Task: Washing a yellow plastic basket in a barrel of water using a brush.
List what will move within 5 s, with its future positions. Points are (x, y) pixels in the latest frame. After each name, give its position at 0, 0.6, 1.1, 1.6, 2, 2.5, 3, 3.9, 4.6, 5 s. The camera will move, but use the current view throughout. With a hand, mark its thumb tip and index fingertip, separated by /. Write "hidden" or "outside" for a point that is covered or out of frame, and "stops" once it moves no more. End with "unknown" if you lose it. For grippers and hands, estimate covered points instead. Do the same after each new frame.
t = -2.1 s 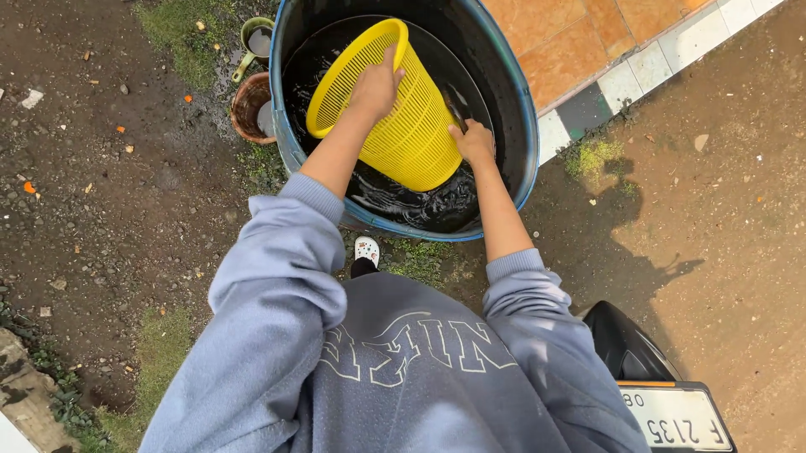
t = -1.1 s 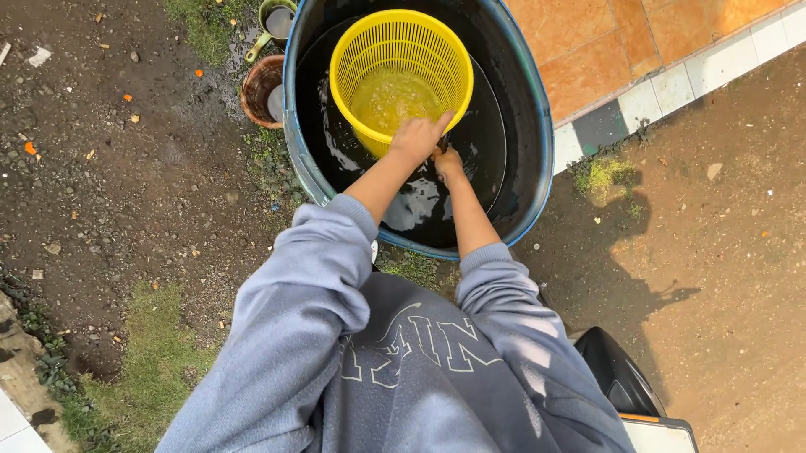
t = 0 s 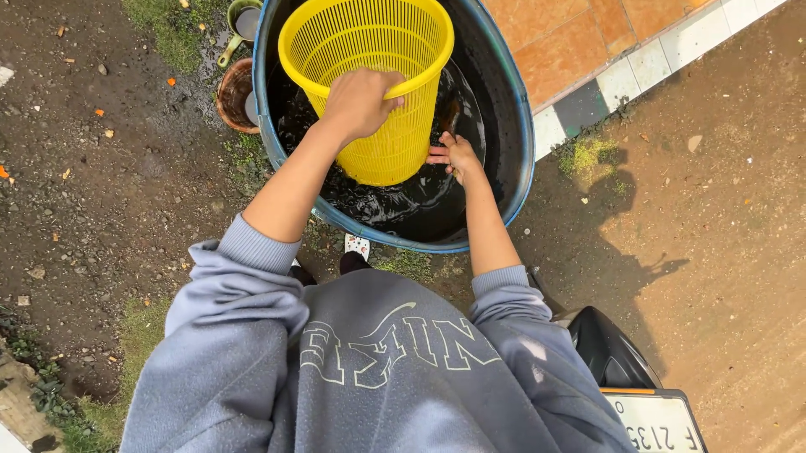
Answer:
yellow plastic basket: (371, 86) (386, 92) (398, 79) (378, 68) (382, 63) (366, 71) (376, 69) (365, 80) (375, 91) (372, 96)
dark wide paintbrush: (450, 118) (487, 97) (460, 120) (465, 106) (468, 94) (461, 86) (469, 71) (449, 75) (462, 87) (462, 99)
left hand: (401, 102)/(403, 89) (403, 54)/(395, 51) (408, 98)/(408, 82) (389, 91)/(383, 81) (349, 50)/(332, 52) (305, 60)/(324, 76) (313, 60)/(316, 72) (331, 70)/(310, 67) (331, 79)/(312, 79) (330, 82)/(313, 80)
right hand: (446, 132)/(443, 139) (464, 128)/(471, 127) (438, 138)/(444, 135) (448, 126)/(451, 125) (452, 120)/(454, 116) (449, 117)/(451, 113) (462, 90)/(459, 93) (450, 109)/(455, 100) (462, 119)/(472, 109) (459, 127)/(469, 115)

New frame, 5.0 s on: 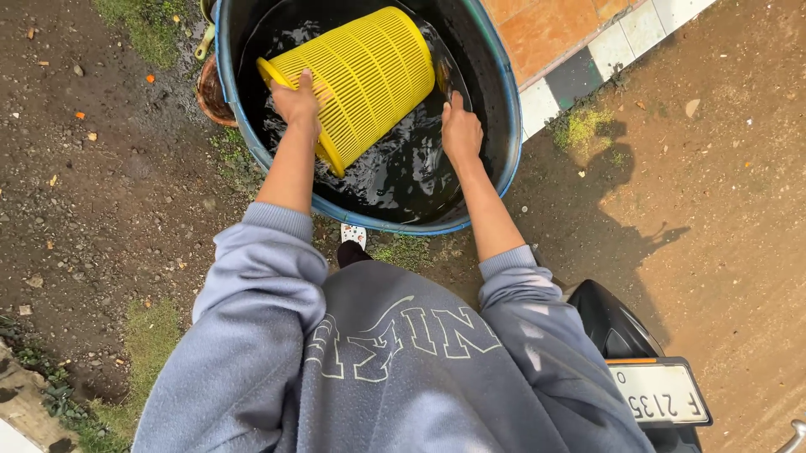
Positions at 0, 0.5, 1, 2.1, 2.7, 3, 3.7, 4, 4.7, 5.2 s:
yellow plastic basket: (351, 83) (350, 90) (366, 97) (373, 92) (374, 97) (364, 97) (361, 92) (361, 90) (346, 97) (336, 96)
dark wide paintbrush: (445, 78) (442, 80) (458, 97) (388, 116) (458, 77) (455, 87) (407, 81) (457, 75) (435, 107) (411, 94)
left hand: (305, 72)/(288, 72) (303, 76)/(287, 74) (309, 75)/(298, 75) (314, 76)/(306, 80) (317, 72)/(309, 74) (354, 92)/(333, 62) (367, 116)/(367, 88) (363, 120)/(368, 92) (356, 105)/(355, 80) (343, 89)/(344, 77)
right hand: (445, 108)/(453, 94) (443, 112)/(452, 95) (459, 130)/(470, 113) (415, 152)/(423, 131) (454, 118)/(464, 99) (454, 121)/(462, 107) (427, 114)/(434, 92) (458, 103)/(470, 84) (447, 128)/(452, 114) (431, 120)/(436, 101)

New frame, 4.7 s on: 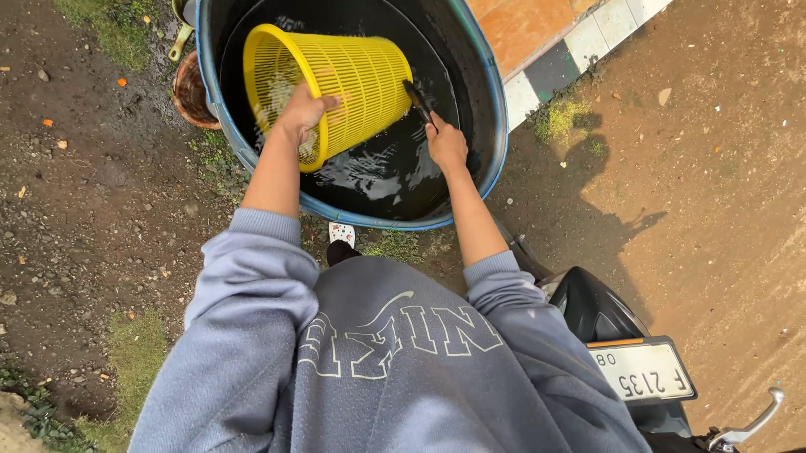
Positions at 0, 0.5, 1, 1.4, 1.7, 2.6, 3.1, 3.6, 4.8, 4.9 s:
yellow plastic basket: (327, 92) (317, 91) (349, 91) (354, 90) (351, 85) (331, 80) (318, 71) (328, 59) (334, 52) (329, 50)
dark wide paintbrush: (417, 101) (392, 88) (444, 90) (442, 96) (439, 97) (423, 102) (387, 102) (356, 111) (376, 86) (346, 99)
left hand: (338, 99)/(336, 75) (324, 83)/(325, 72) (297, 48)/(317, 54) (340, 81)/(330, 66) (343, 98)/(326, 63) (329, 67)/(324, 64) (319, 58)/(315, 61) (298, 44)/(303, 40) (295, 43)/(301, 34) (301, 44)/(307, 37)
right hand: (430, 122)/(434, 108) (414, 113)/(417, 95) (443, 108)/(451, 98) (442, 113)/(447, 107) (440, 113)/(446, 107) (423, 120)/(426, 105) (400, 131)/(401, 115) (376, 138)/(378, 124) (385, 124)/(387, 106) (374, 131)/(374, 112)

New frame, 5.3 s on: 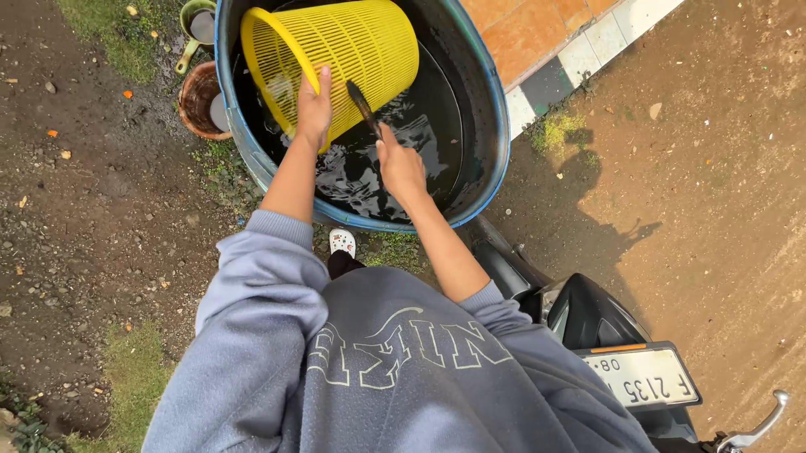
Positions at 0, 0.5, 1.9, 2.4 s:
yellow plastic basket: (331, 67) (349, 92) (336, 44) (394, 44)
dark wide paintbrush: (363, 108) (458, 75) (509, 57) (403, 61)
left hand: (325, 64)/(326, 55) (273, 68)/(286, 68) (218, 39)/(238, 26) (294, 48)/(295, 62)
right hand: (384, 136)/(388, 116) (453, 99)/(458, 90) (528, 114)/(539, 82) (446, 115)/(447, 80)

